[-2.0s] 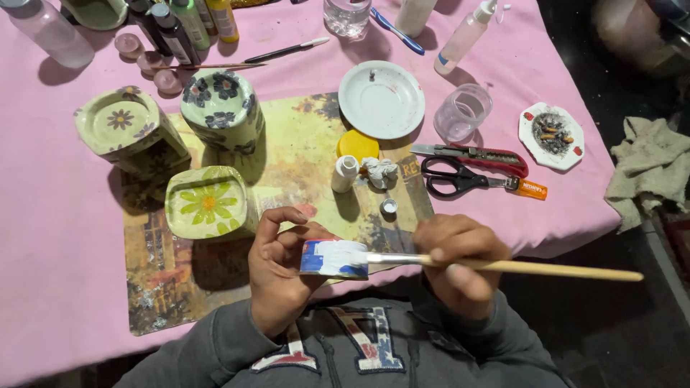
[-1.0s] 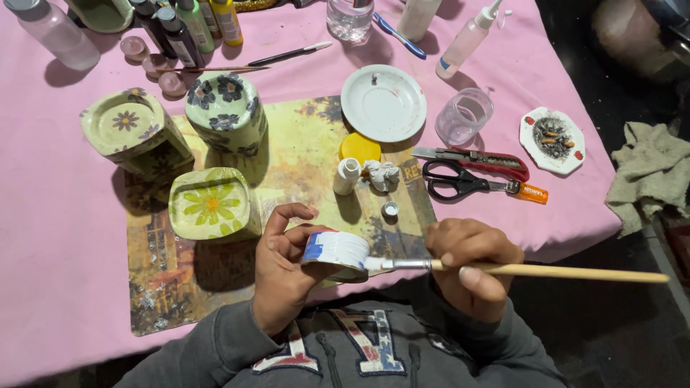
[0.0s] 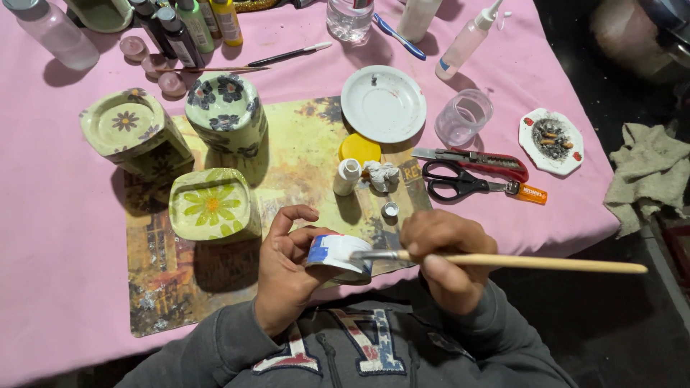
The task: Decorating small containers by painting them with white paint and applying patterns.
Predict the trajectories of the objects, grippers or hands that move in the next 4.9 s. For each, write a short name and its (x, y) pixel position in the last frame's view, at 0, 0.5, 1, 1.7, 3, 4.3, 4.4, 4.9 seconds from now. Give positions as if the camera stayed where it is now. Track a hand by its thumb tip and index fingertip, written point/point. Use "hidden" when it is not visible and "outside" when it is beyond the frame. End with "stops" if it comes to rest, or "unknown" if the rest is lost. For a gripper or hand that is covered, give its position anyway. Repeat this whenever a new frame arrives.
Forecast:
small round tin can, partly painted white: (339, 258) (334, 253) (332, 251) (329, 244) stops
long wooden-handled flat paintbrush: (496, 261) (503, 299) (501, 285) (506, 302) (516, 290) (518, 305) (509, 287) (419, 221)
left hand: (346, 267)/(316, 216) (335, 260)/(316, 211) (333, 259)/(320, 210) (327, 250)/(322, 208) (325, 248)/(322, 209) (322, 247)/(321, 206) (320, 242)/(320, 205) (319, 252)/(323, 207)
right hand: (435, 265)/(418, 249) (452, 298)/(437, 276) (459, 284)/(443, 262) (449, 299)/(431, 282) (450, 271)/(437, 255) (453, 291)/(438, 271) (473, 275)/(459, 261) (422, 205)/(405, 223)

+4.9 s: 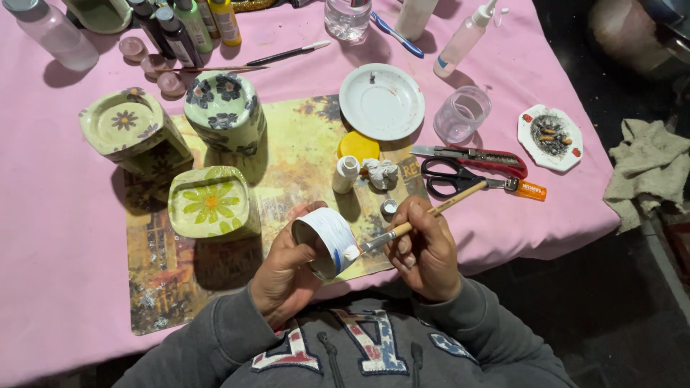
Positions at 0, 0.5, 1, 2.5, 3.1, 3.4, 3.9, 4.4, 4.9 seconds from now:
small round tin can, partly painted white: (325, 241) (322, 239) (321, 236) (320, 232) (321, 238) (321, 239) (321, 238) (318, 232) (317, 227)
long wooden-handled flat paintbrush: (418, 220) (463, 260) (464, 300) (461, 308) (467, 297) (464, 287) (490, 297) (462, 293) (469, 298)
left hand: (318, 252)/(322, 206) (316, 253)/(322, 203) (314, 247)/(319, 201) (312, 235)/(323, 201) (312, 245)/(321, 203) (315, 250)/(322, 206) (311, 243)/(321, 203) (307, 236)/(323, 207) (307, 229)/(320, 203)
right hand: (420, 204)/(404, 222) (450, 257)/(440, 240) (431, 280)/(430, 262) (418, 283)/(412, 268) (429, 276)/(422, 258) (427, 266)/(421, 250) (443, 287)/(430, 271) (432, 277)/(423, 260) (431, 278)/(421, 265)

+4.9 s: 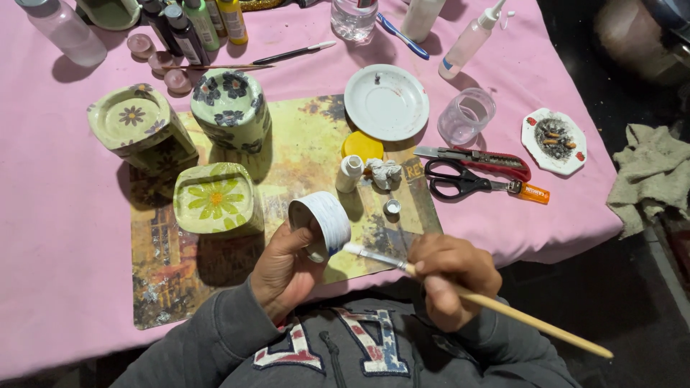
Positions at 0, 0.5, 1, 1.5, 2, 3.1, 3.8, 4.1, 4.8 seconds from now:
long wooden-handled flat paintbrush: (472, 299) (463, 295) (449, 302) (446, 311) (445, 305) (456, 308) (459, 308) (463, 299) (475, 308)
right hand: (434, 278)/(425, 265) (418, 269)/(407, 262) (413, 271)/(407, 258) (408, 277)/(404, 264) (412, 278)/(403, 266) (418, 278)/(410, 266) (411, 278)/(405, 269) (426, 266)/(420, 254) (420, 280)/(412, 269)

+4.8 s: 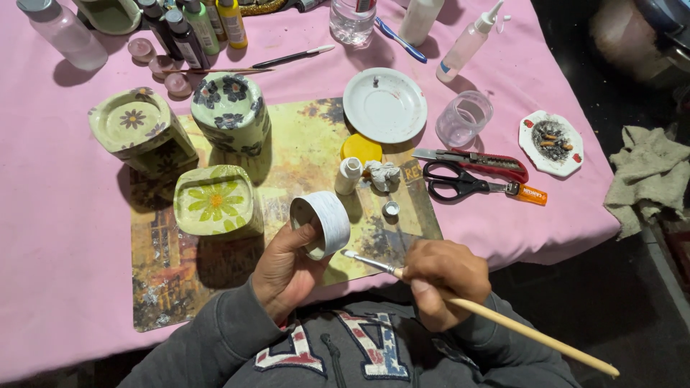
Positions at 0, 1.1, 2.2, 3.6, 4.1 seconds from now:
small round tin can, partly painted white: (320, 225) (339, 260) stops
long wooden-handled flat paintbrush: (474, 308) (493, 271) (494, 274) (527, 266) (506, 271)
left hand: (311, 223)/(323, 205) (350, 263)/(305, 215) (344, 263)/(305, 213) (319, 267)/(319, 213) (322, 265)/(324, 209)
right hand: (419, 280)/(411, 269) (458, 264)/(449, 247) (456, 268)/(443, 254) (454, 261)/(443, 251) (447, 269)/(432, 257)

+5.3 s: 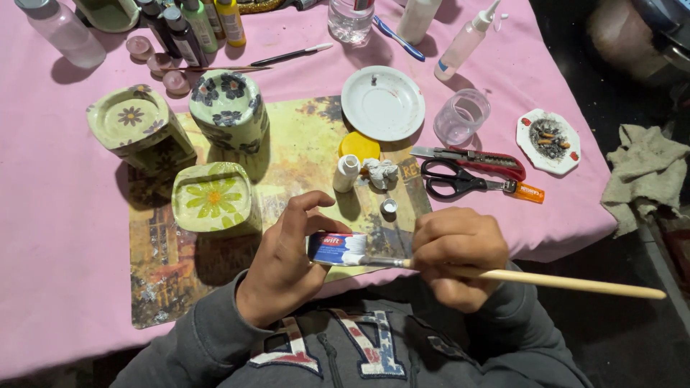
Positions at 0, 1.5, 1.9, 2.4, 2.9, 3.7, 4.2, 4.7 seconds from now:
long wooden-handled flat paintbrush: (500, 276) (506, 252) (509, 250) (525, 245) (502, 261) (494, 263) (496, 261) (525, 254)
right hand: (431, 272)/(421, 262) (437, 256)/(424, 242) (436, 253)/(425, 241) (448, 251)/(434, 240) (424, 261)/(413, 248) (417, 264)/(400, 250) (422, 266)/(406, 252) (445, 261)/(431, 247)

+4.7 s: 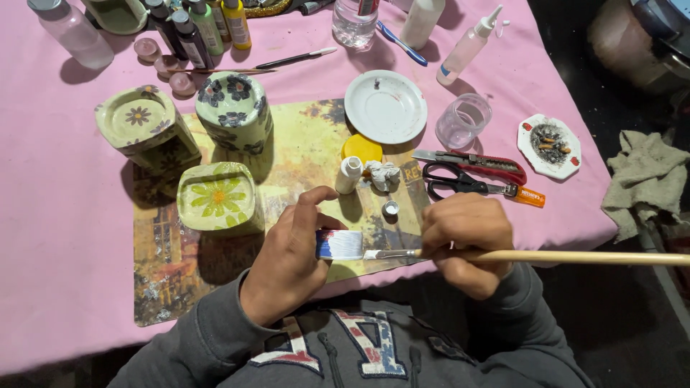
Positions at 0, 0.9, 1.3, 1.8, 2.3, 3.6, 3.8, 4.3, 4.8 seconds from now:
small round tin can, partly painted white: (339, 245) (332, 243) (327, 230) (323, 224) (339, 234) (336, 227) (343, 243) stops
long wooden-handled flat paintbrush: (526, 257) (527, 288) (517, 291) (498, 288) (487, 237) (470, 260) (475, 260) (485, 259) (489, 260)
left hand: (312, 253)/(329, 191) (320, 260)/(324, 189) (323, 235)/(331, 193) (314, 229)/(327, 198) (339, 237)/(300, 194) (335, 224)/(339, 205) (344, 245)/(332, 197) (344, 248)/(352, 222) (343, 250)/(355, 230)
right hand: (447, 262)/(433, 248) (461, 282)/(448, 266) (449, 278)/(438, 267) (459, 278)/(439, 261) (484, 230)/(475, 198) (458, 252)/(449, 238) (466, 259)/(454, 239) (481, 261)/(463, 240) (477, 256)/(470, 239)

